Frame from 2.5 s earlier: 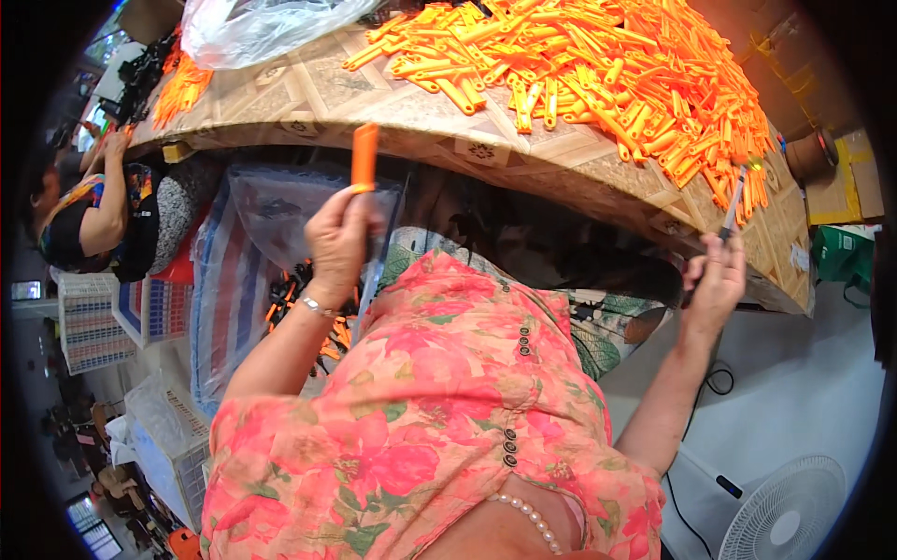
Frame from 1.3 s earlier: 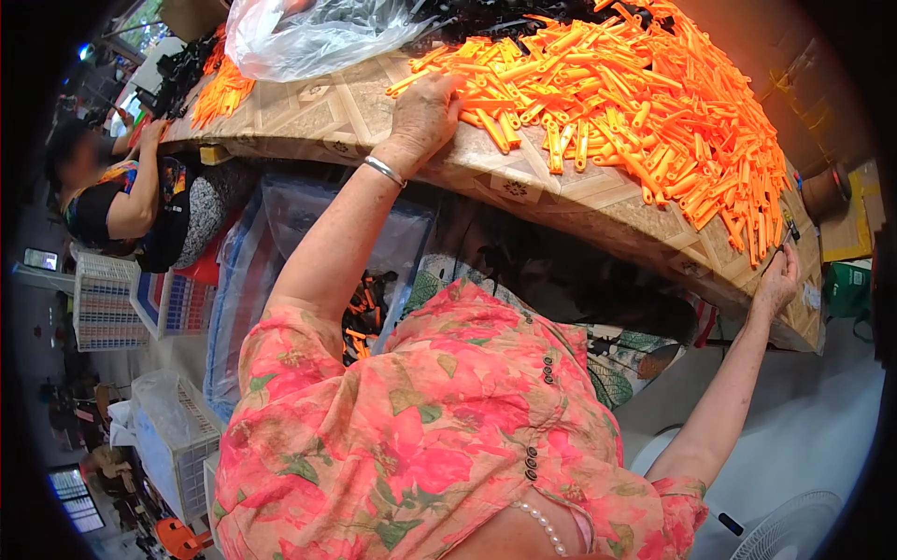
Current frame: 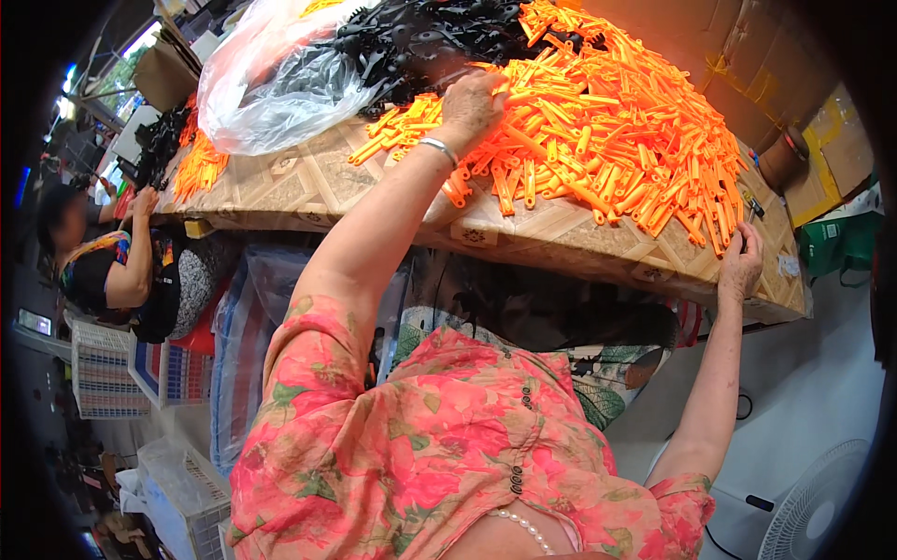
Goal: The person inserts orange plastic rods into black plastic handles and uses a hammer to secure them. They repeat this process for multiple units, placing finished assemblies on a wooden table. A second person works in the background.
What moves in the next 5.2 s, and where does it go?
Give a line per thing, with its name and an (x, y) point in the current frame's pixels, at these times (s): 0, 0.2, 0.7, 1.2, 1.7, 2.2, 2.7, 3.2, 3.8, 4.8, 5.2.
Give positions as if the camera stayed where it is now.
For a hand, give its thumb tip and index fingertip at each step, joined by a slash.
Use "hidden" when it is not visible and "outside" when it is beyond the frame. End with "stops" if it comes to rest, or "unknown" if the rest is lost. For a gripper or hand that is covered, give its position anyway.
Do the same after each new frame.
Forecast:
black plastic pasta spoon head: hidden hidden hidden hidden hidden hidden hidden (394, 62) (411, 87) (506, 217) (488, 198)
left hand: (512, 97)/(503, 81) (517, 94)/(504, 77) (500, 92)/(495, 71) (512, 80)/(505, 66) (525, 100)/(529, 83) (508, 90)/(508, 75) (414, 74)/(395, 55) (404, 68)/(390, 56) (415, 90)/(413, 86) (513, 220)/(533, 225) (494, 203)/(508, 198)
right hand: (740, 231)/(740, 224) (741, 233)/(742, 226) (734, 232)/(734, 224) (727, 240)/(730, 236) (723, 241)/(725, 239) (735, 244)/(738, 239) (738, 245)/(740, 240) (736, 242)/(738, 238) (729, 226)/(731, 212) (567, 235)/(564, 222) (616, 181)/(641, 175)

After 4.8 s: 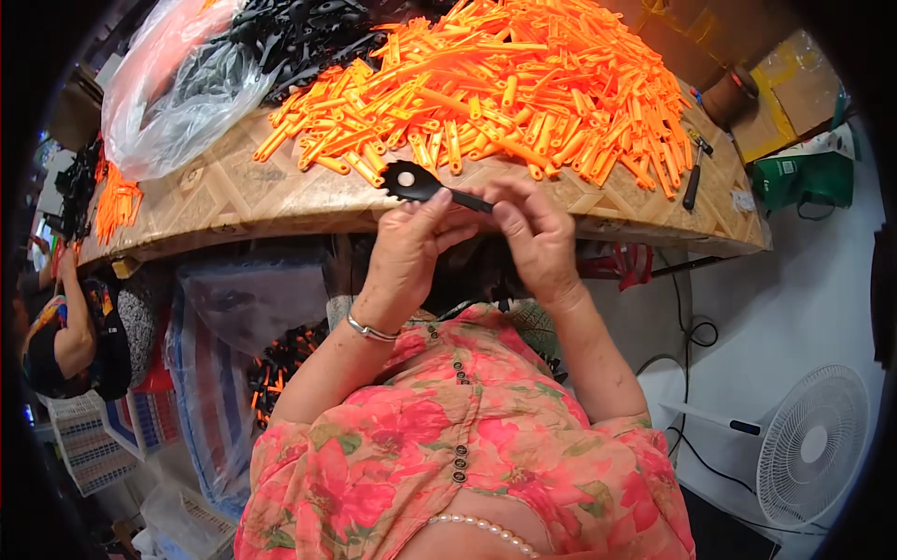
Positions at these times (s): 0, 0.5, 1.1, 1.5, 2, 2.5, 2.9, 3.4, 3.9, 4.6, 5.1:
black plastic pasta spoon head: (432, 189) (409, 171) (415, 161) (397, 174) (360, 191) (322, 201) (320, 193) (405, 178) (462, 182) (482, 190) (465, 200)
orange plastic handle half: hidden hidden hidden hidden hidden hidden (376, 50) (484, 167) (566, 195) (551, 220) (546, 242)
left hand: (441, 192)/(464, 193) (416, 176)/(431, 167) (429, 167)/(440, 158) (413, 178)/(424, 170) (372, 194)/(384, 182) (333, 200)/(341, 188) (330, 195)/(341, 183) (419, 186)/(434, 174) (484, 196)/(495, 186) (511, 211)/(523, 202) (499, 213)/(507, 204)
right hand: (503, 199)/(498, 184) (550, 131)/(577, 121) (565, 114)/(565, 95) (494, 131)/(501, 103) (390, 116)/(387, 91) (342, 92)/(322, 88) (377, 54)/(360, 37) (477, 173)/(475, 147) (554, 202)/(545, 204) (546, 224)/(540, 206) (534, 236)/(534, 203)

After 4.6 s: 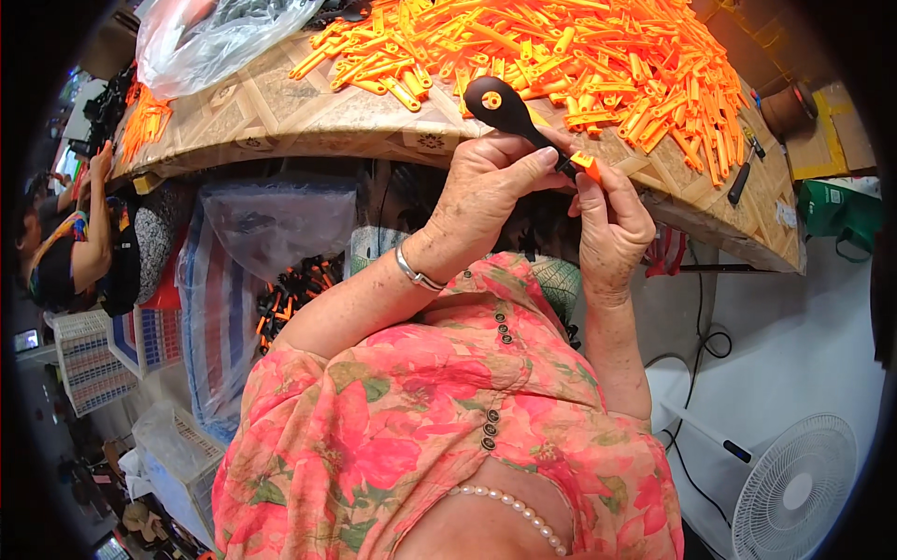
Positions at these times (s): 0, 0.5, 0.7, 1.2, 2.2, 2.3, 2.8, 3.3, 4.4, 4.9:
black plastic pasta spoon head: (521, 125) (501, 133) (502, 135) (501, 143) (541, 210) (540, 220) (545, 230) (544, 231) hidden hidden
orange plastic handle half: (590, 171) (582, 193) (581, 198) (581, 196) (569, 216) (585, 225) (576, 234) (572, 234) (555, 248) (555, 237)
left hand: (549, 151)/(563, 145) (535, 151)/(546, 146) (535, 159)/(543, 153) (538, 168)/(553, 152) (540, 221)/(541, 213) (536, 232)/(537, 222) (542, 240)/(542, 230) (540, 240)/(542, 228) (516, 250)/(516, 233) (504, 235)/(507, 223)
right hand: (585, 174)/(581, 155) (569, 184)/(575, 150) (570, 190)/(578, 172) (566, 187)/(568, 182) (571, 229)/(567, 197) (570, 237)/(561, 205) (570, 247)/(567, 212) (568, 251)/(563, 214) (543, 248)/(551, 247) (537, 240)/(538, 227)

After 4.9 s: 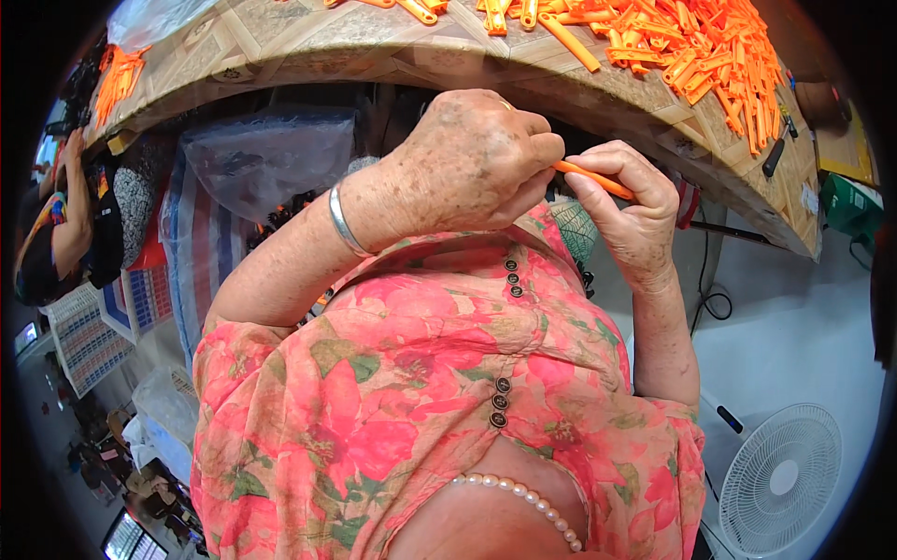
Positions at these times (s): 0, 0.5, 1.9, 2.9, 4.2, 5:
small hammer with black grip: (779, 143) (779, 143) (779, 143) (779, 143) (651, 101) (609, 78)
black plastic pasta spoon head: hidden hidden (476, 190) (469, 132) (496, 111) (485, 106)
orange plastic handle half: (594, 179) (598, 208) (598, 151) (497, 45) (535, 41) (528, 41)
left hand: (535, 171)/(540, 157) (530, 201)/(543, 187) (527, 152)/(557, 195) (474, 82)/(513, 91) (518, 76)/(531, 93) (504, 69)/(520, 86)
right hand: (572, 180)/(576, 166) (556, 197)/(570, 201) (589, 169)/(564, 145) (542, 51)/(522, 28) (659, 157)/(659, 112) (620, 137)/(621, 85)

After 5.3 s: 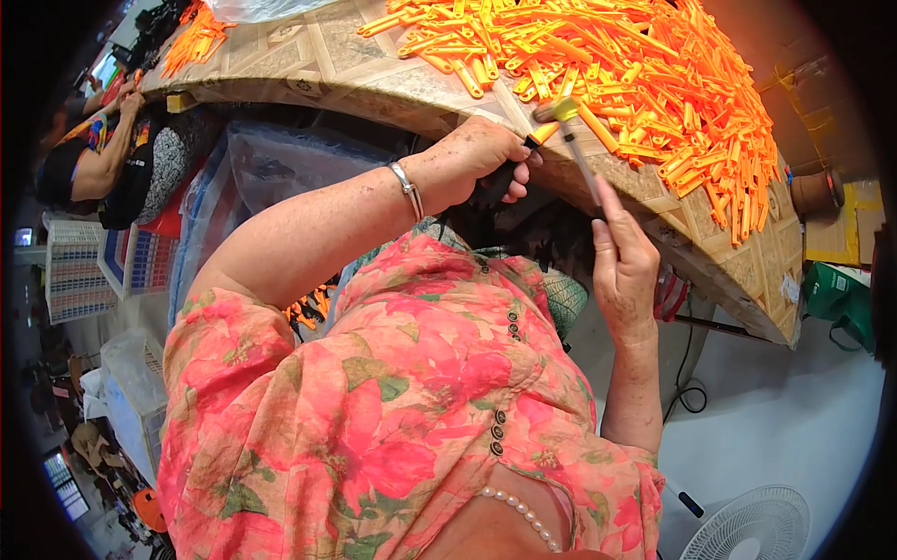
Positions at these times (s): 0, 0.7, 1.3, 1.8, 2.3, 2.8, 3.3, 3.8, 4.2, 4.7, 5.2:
small hammer with black grip: (584, 171) (581, 179) (606, 167) (576, 174) (575, 171) (593, 165) (580, 169) (643, 162) (771, 247) (759, 241) (759, 241)
black plastic pasta spoon head: (503, 175) (503, 174) (507, 173) (508, 175) (507, 173) (507, 173) (506, 173) (505, 174) (564, 200) (597, 203) (533, 122)
orange plastic handle half: (547, 130) (547, 128) (550, 123) (548, 124) (545, 122) (545, 121) (544, 122) (547, 117) (638, 148) (638, 229) (598, 204)
left hand: (526, 147)/(537, 162) (526, 145)/(537, 161) (526, 146)/(538, 160) (528, 146)/(538, 160) (527, 146)/(540, 158) (526, 146)/(539, 158) (525, 145)/(537, 158) (527, 147)/(538, 160) (595, 176)/(608, 192) (583, 199)/(617, 184) (556, 186)/(559, 147)
right hand: (602, 220)/(608, 172) (593, 227)/(597, 181) (603, 225)/(611, 175) (589, 225)/(589, 178) (593, 224)/(594, 174) (599, 222)/(610, 171) (594, 220)/(594, 171) (644, 209)/(654, 172) (761, 257)/(778, 248) (650, 215)/(605, 210) (605, 200)/(578, 179)

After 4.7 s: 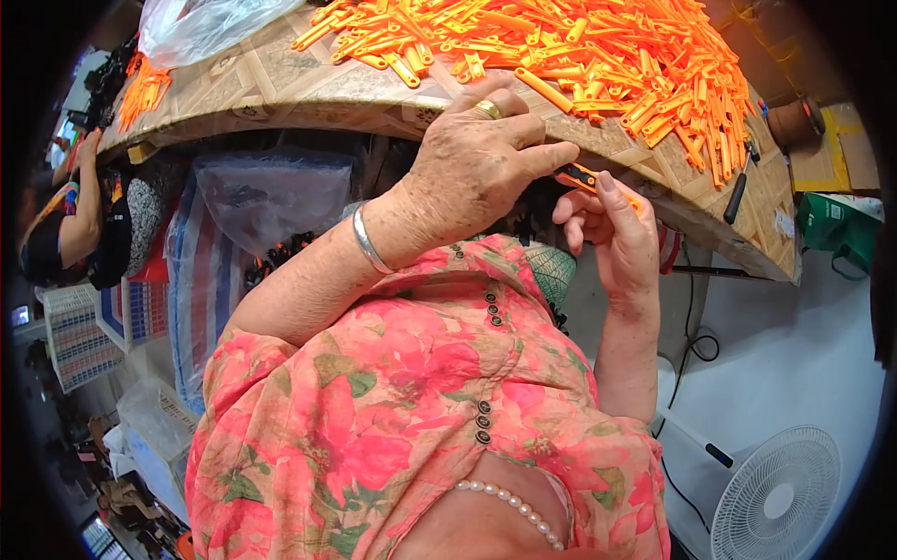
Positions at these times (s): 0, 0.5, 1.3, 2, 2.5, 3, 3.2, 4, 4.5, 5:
black plastic pasta spoon head: (558, 169) (474, 100) (435, 116) (450, 118) (439, 121) (448, 118) (449, 120) (430, 123) (433, 121) (453, 122)
orange plastic handle half: (605, 189) (558, 170) (515, 152) (522, 144) (523, 154) (530, 152) (530, 157) (511, 151) (515, 152) (528, 164)
orange plastic handle half: hidden hidden (615, 93) (560, 149) (603, 104) hidden hidden hidden hidden hidden
orange plastic handle half: hidden hidden hidden hidden hidden (579, 112) (639, 82) hidden hidden hidden
orange plastic handle half: (544, 90) (544, 90) (544, 90) (544, 90) (544, 90) (544, 90) (544, 90) (543, 95) (548, 128) (526, 159)
left hand: (542, 167)/(574, 145) (510, 160)/(507, 120) (476, 132)/(488, 131) (498, 143)/(507, 137) (487, 142)/(499, 139) (495, 140)/(504, 129) (497, 142)/(506, 130) (477, 140)/(488, 130) (478, 138)/(489, 126) (502, 151)/(512, 137)
right hand: (616, 171)/(569, 175) (564, 165)/(534, 148) (606, 92)/(617, 76) (582, 143)/(571, 144) (617, 113)/(620, 87) (587, 132)/(589, 94) (639, 96)/(644, 71) (539, 101)/(563, 86) (571, 135)/(565, 114) (538, 178)/(535, 142)

